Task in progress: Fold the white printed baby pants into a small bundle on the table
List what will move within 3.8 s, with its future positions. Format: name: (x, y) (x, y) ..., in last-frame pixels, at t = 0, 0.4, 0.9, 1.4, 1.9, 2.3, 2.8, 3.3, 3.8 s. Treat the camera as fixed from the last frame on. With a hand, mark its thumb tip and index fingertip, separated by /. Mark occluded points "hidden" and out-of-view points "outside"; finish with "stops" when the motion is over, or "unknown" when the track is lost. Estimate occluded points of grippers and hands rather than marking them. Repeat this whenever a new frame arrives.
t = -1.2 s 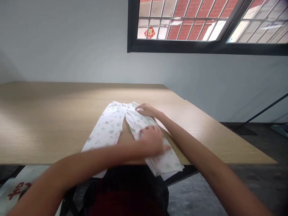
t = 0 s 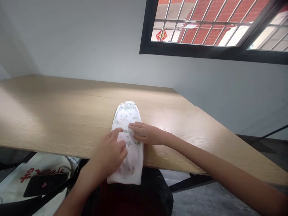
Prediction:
white printed baby pants: (127, 142) (128, 136) (128, 144) (128, 166) (124, 150) (129, 148) (131, 134) (133, 133) (128, 135)
left hand: (122, 141)/(123, 145) (137, 171)/(139, 151) (113, 154)/(126, 153) unknown
right hand: (134, 135)/(127, 132) (128, 113)/(122, 112) (146, 168)/(130, 155) (143, 175)/(141, 176) (134, 168)/(126, 149) (144, 155)/(138, 150) (142, 127)/(142, 121) (148, 143)/(148, 127) (133, 145)/(133, 131)

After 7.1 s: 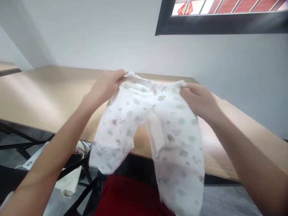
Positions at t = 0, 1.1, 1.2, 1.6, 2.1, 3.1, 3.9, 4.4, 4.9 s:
white printed baby pants: (151, 123) (142, 119) (140, 119) (141, 117) (117, 120) (134, 130) (136, 127) (134, 130) (144, 132)
left hand: (123, 77)/(123, 85) (157, 114)/(154, 119) (181, 129)/(172, 127) (189, 169)/(195, 172) (90, 132)/(95, 129) (105, 147)/(130, 136) (132, 95)/(130, 93) (137, 108)/(142, 95) (132, 136)/(135, 135)
right hand: (185, 89)/(180, 98) (144, 98)/(137, 97) (155, 105)/(148, 103) (158, 103)/(154, 100) (128, 92)/(126, 90) (142, 139)/(135, 125) (144, 102)/(140, 97) (146, 163)/(133, 133) (163, 137)/(160, 140)

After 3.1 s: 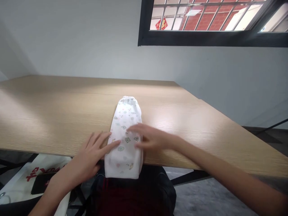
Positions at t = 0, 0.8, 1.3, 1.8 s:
white printed baby pants: (125, 138) (127, 134) (125, 137) (134, 138)
left hand: (96, 161)/(122, 145) (120, 103)/(118, 101) (127, 115)/(130, 102) (123, 144)/(126, 143)
right hand: (133, 146)/(125, 132) (131, 109)/(128, 105) (139, 170)/(124, 141) (152, 141)/(150, 145)

